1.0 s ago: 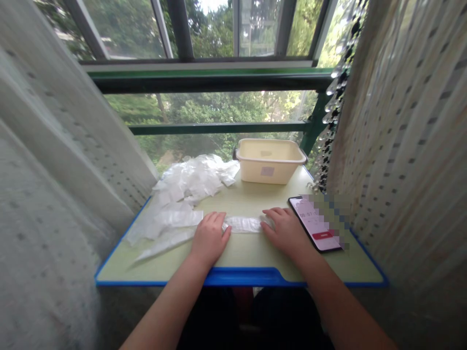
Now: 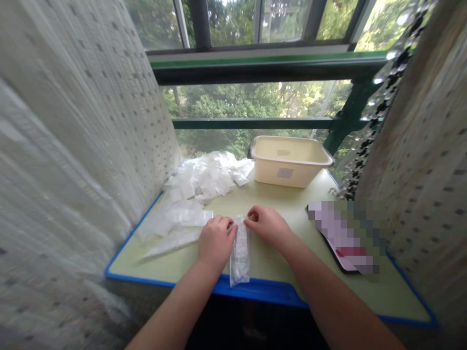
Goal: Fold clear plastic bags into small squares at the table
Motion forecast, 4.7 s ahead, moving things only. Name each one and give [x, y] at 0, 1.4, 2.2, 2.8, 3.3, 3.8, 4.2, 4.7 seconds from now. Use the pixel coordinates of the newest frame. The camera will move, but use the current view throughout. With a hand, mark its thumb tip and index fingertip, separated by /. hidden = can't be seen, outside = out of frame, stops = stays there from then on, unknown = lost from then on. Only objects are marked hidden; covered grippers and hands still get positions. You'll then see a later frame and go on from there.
clear plastic bag: [240, 250] [234, 238] [236, 242] [226, 223] [226, 222] [227, 219] [232, 220] [236, 220]
left hand: [234, 226]/[233, 226] [237, 220]/[235, 216] [233, 223]/[229, 213] [219, 213]/[210, 205] [222, 214]/[214, 207] [228, 218]/[221, 208] [232, 219]/[224, 209] [238, 224]/[231, 209]
right hand: [245, 221]/[248, 218] [242, 215]/[241, 215] [247, 222]/[234, 220] [237, 234]/[232, 223] [241, 234]/[231, 231] [235, 225]/[240, 228] [231, 230]/[232, 222] [238, 227]/[238, 224]

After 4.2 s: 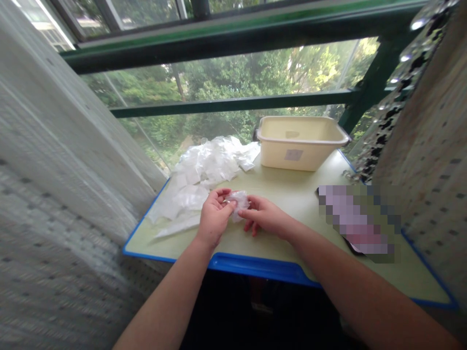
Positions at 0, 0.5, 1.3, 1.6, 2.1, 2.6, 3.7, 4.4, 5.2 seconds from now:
clear plastic bag: [239, 203] [242, 203] [240, 207] [244, 210] [243, 206] [245, 208] [246, 204] [250, 208] [248, 210]
left hand: [238, 202]/[230, 192] [244, 206]/[237, 192] [246, 207]/[241, 198] [250, 212]/[250, 200] [250, 213]/[246, 198] [251, 216]/[248, 198] [246, 203]/[243, 202] [249, 204]/[245, 196] [249, 205]/[253, 211]
right hand: [237, 212]/[239, 205] [245, 210]/[244, 208] [247, 207]/[245, 206] [248, 205]/[248, 207] [250, 214]/[246, 207] [253, 211]/[249, 212] [254, 203]/[253, 203] [251, 202]/[251, 198] [250, 208]/[256, 211]

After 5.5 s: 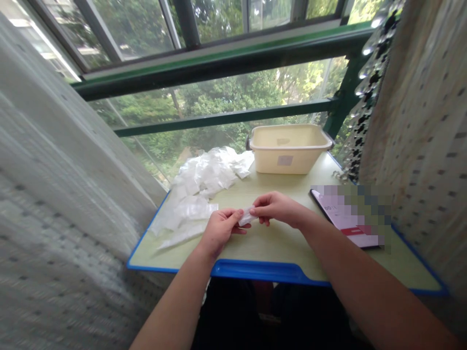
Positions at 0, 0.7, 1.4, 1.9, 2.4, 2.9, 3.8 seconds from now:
left hand: [244, 210]/[249, 216] [251, 221]/[251, 211] [234, 223]/[238, 214] [240, 229]/[244, 232] [246, 227]/[250, 230] [249, 217]/[248, 224] [261, 159]/[262, 168]
right hand: [250, 213]/[254, 216] [251, 213]/[254, 217] [250, 218]/[249, 208] [249, 215]/[249, 219] [248, 219]/[245, 218] [248, 213]/[248, 215] [294, 127]/[298, 132]

